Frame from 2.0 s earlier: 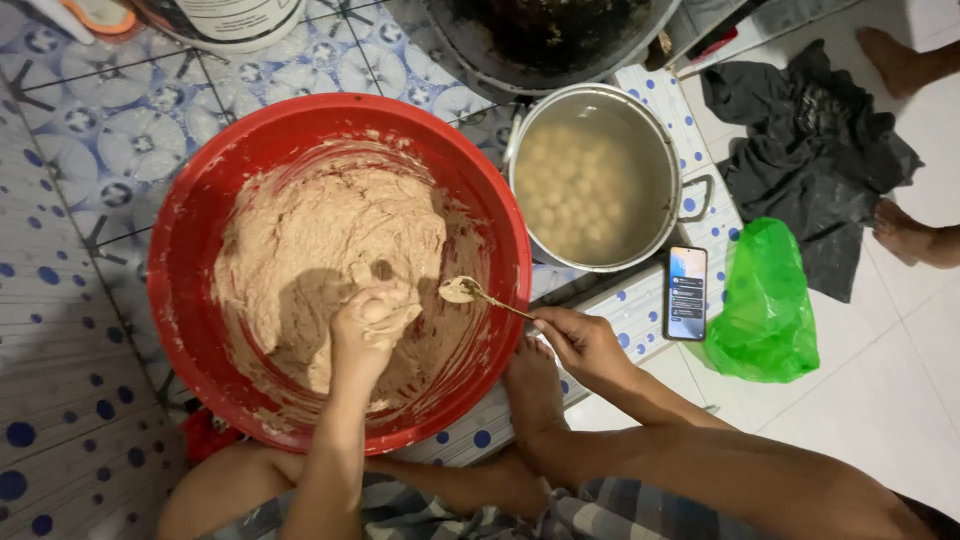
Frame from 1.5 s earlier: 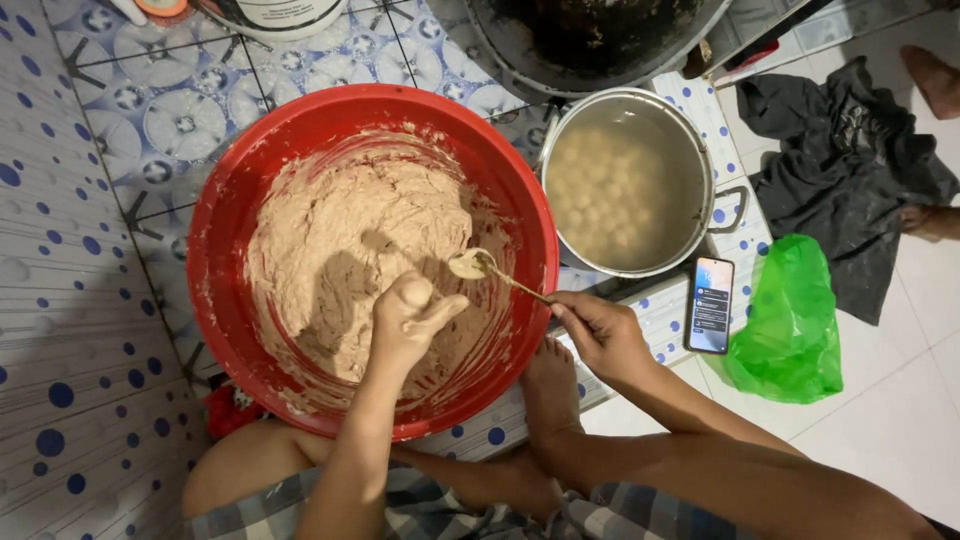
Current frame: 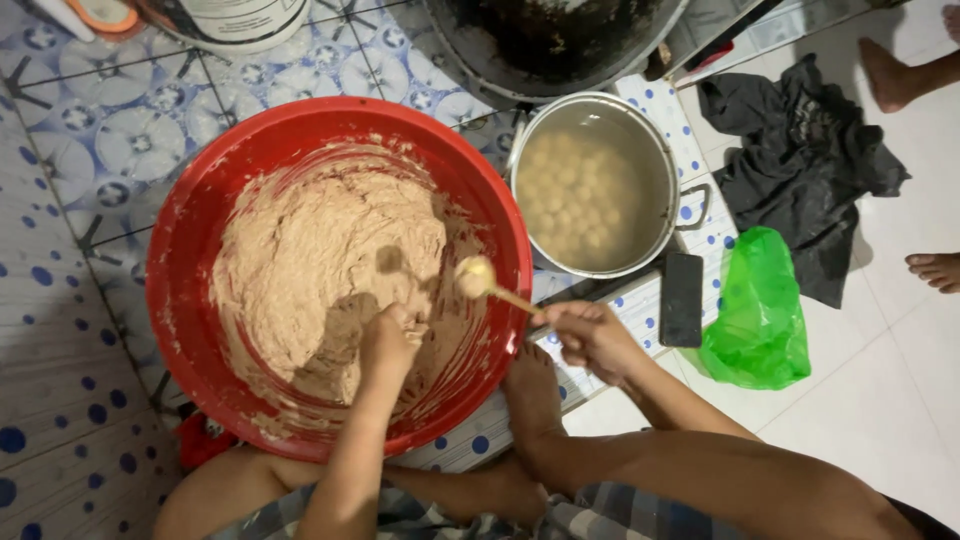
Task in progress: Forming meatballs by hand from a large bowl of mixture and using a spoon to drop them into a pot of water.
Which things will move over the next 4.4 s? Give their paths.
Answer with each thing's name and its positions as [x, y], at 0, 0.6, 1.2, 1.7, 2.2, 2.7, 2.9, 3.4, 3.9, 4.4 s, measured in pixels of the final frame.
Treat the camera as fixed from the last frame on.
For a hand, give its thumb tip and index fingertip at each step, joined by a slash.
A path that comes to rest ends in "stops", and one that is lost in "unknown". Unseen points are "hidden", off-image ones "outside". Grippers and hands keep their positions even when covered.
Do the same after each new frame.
gold metal spoon: [498, 291] [642, 233] [496, 320] [477, 310] [520, 272] [524, 269] [527, 266] [532, 272] [513, 293] [492, 329]
left hand: [424, 333]/[417, 323] [418, 326]/[405, 327] [458, 346]/[463, 302] [410, 327]/[411, 317] [407, 346]/[405, 330] [421, 318]/[407, 367] [414, 358]/[395, 348] [409, 380]/[407, 385] [303, 329]/[311, 284] [361, 292]/[356, 281]
right hand: [553, 316]/[540, 318] [667, 272]/[660, 265] [553, 333]/[537, 327] [530, 335]/[518, 322] [576, 303]/[566, 294] [581, 298]/[568, 289] [581, 297]/[571, 287] [586, 300]/[574, 292] [575, 320]/[564, 314] [558, 347]/[542, 346]

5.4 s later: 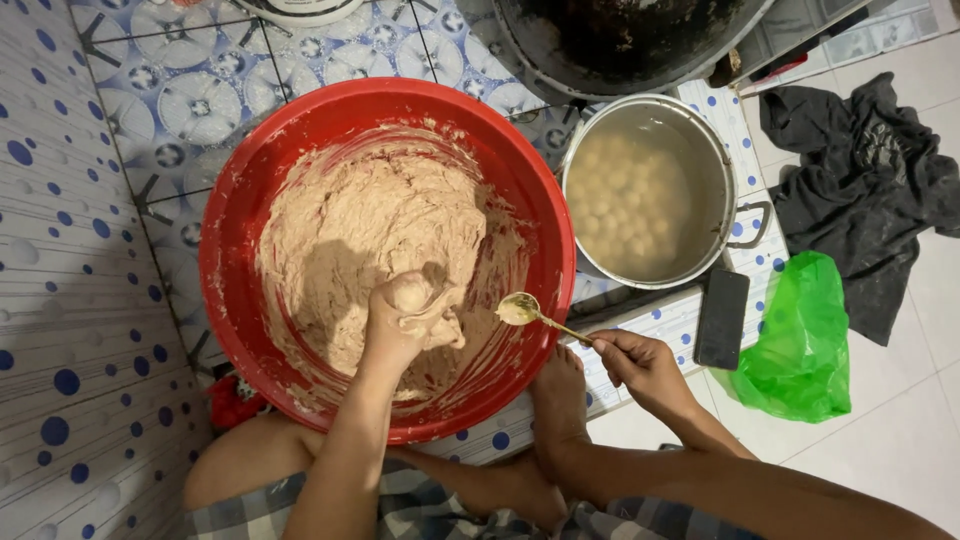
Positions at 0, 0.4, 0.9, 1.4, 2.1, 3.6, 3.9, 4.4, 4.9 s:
gold metal spoon: [540, 318] [539, 316] [538, 318] [538, 316] [538, 311] [495, 317] [597, 271] [696, 255] [682, 227]
raw meatball: [410, 294] [411, 296] [414, 298] [416, 301] [420, 297] [466, 313] [574, 256] hidden hidden
left hand: [461, 298]/[444, 297] [455, 292]/[441, 281] [446, 292]/[440, 299] [444, 294]/[434, 300] [452, 296]/[438, 292] [462, 316]/[462, 302] [455, 328]/[454, 287] [457, 316]/[456, 299] [453, 339]/[471, 307]
right hand: [601, 348]/[587, 342] [603, 347]/[587, 342] [600, 346]/[584, 341] [599, 345]/[584, 340] [598, 342]/[585, 338] [555, 334]/[548, 336] [646, 312]/[638, 306] [719, 301]/[713, 291] [710, 263]/[703, 264]

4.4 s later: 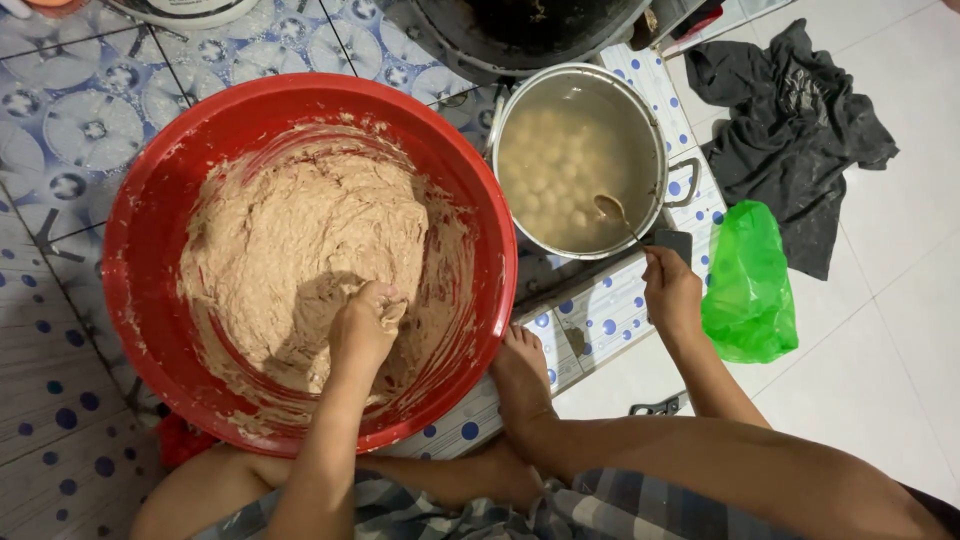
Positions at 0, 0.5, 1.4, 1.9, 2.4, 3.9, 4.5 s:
gold metal spoon: [622, 219] [608, 194] [604, 196] [541, 220] [490, 281] stops
left hand: [397, 314]/[394, 298] [396, 338]/[412, 304] [369, 357]/[379, 327] [235, 272]/[229, 245] [218, 263]/[267, 246] [370, 292]/[354, 290] [377, 292]/[364, 295]
right hand: [649, 261]/[643, 252] [638, 225]/[633, 227] [641, 232]/[631, 228] [597, 253]/[585, 248] [550, 304]/[537, 301] stops

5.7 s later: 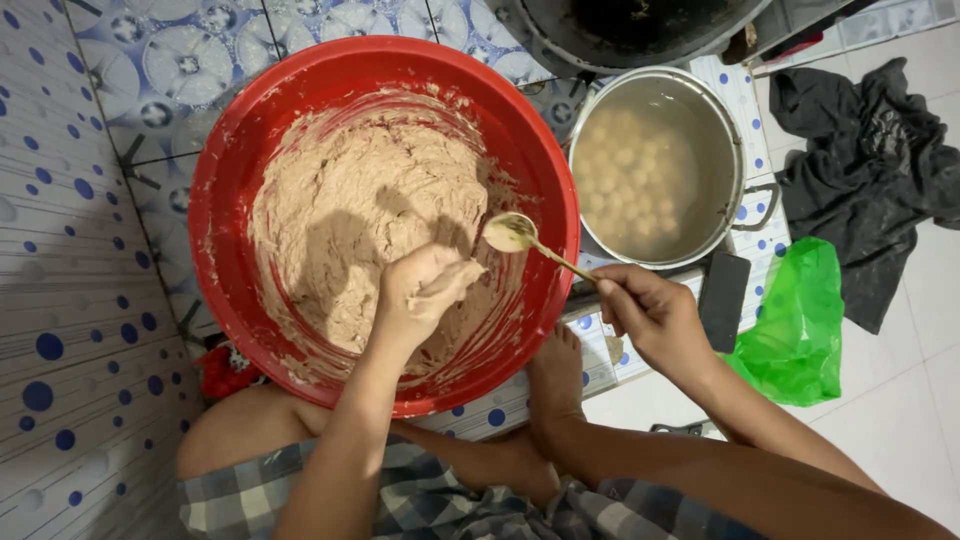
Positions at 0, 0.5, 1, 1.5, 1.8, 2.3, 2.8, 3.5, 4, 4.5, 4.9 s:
gold metal spoon: [534, 245] [500, 255] [497, 278] [667, 228] [736, 203] [512, 294] [503, 291] [537, 264] [560, 254] stops
raw meatball: hidden [448, 277] [461, 278] [647, 206] [701, 194] hidden hidden hidden hidden hidden hidden
left hand: [463, 264]/[457, 284] [487, 286]/[472, 280] [469, 288]/[457, 288] [457, 279]/[450, 278] [462, 283]/[445, 290] [475, 268]/[458, 256] [420, 232]/[471, 248] [442, 254]/[449, 261] [501, 301]/[478, 282] [487, 279]/[464, 275] [470, 276]/[458, 294]
right hand: [608, 289]/[591, 280] [578, 304]/[560, 289] [565, 305]/[547, 311] [699, 266]/[688, 266] [744, 248]/[738, 236] [560, 315]/[552, 310] [563, 330]/[540, 305] [598, 311]/[584, 287] [615, 304]/[602, 285] stops

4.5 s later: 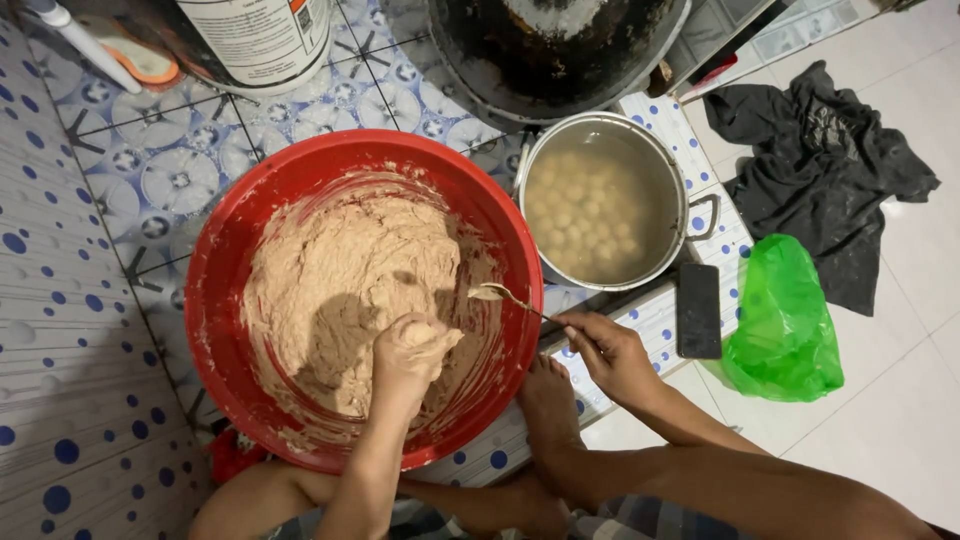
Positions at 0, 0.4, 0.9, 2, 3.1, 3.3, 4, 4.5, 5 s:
gold metal spoon: [510, 299] [509, 299] [507, 301] [508, 301] [459, 314] [461, 324] [597, 270] [650, 224] [627, 234]
raw meatball: [418, 333] [418, 336] [418, 340] [415, 333] [423, 332] [429, 327] [576, 252] hidden hidden
left hand: [453, 329]/[432, 329] [438, 329]/[431, 348] [450, 334]/[436, 345] [462, 335]/[445, 322] [476, 323]/[443, 325] [460, 331]/[444, 325] [435, 352]/[430, 348] [426, 370]/[438, 342] [438, 356]/[442, 351]
right hand: [568, 330]/[553, 319] [569, 332]/[553, 321] [568, 331]/[551, 319] [568, 330]/[551, 320] [530, 346]/[513, 331] [523, 350]/[505, 339] [634, 299]/[625, 295] [676, 269]/[666, 257] [657, 274]/[648, 262]

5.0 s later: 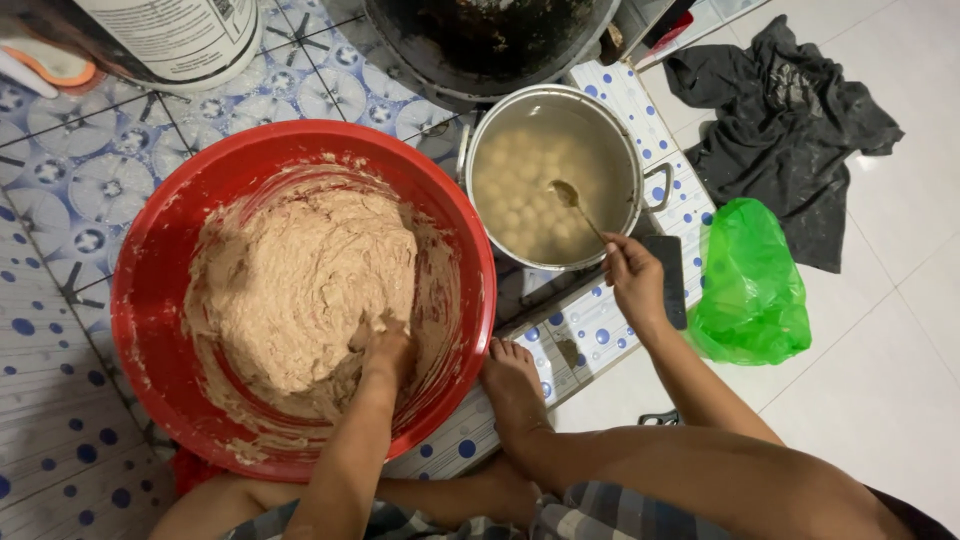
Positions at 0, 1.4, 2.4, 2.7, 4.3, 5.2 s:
gold metal spoon: [579, 208] [476, 301] [478, 300] [476, 299] [446, 269] [380, 302]
raw meatball: hidden hidden [327, 313] hidden hidden [366, 306]
left hand: [401, 349]/[406, 343] [305, 286]/[296, 278] [366, 308]/[346, 302] [332, 292]/[321, 325] [349, 294]/[343, 307] [393, 302]/[382, 305]
right hand: [611, 247]/[603, 236] [533, 323]/[519, 315] [533, 321]/[519, 314] [531, 320]/[517, 312] [506, 289]/[492, 281] [446, 322]/[425, 316]

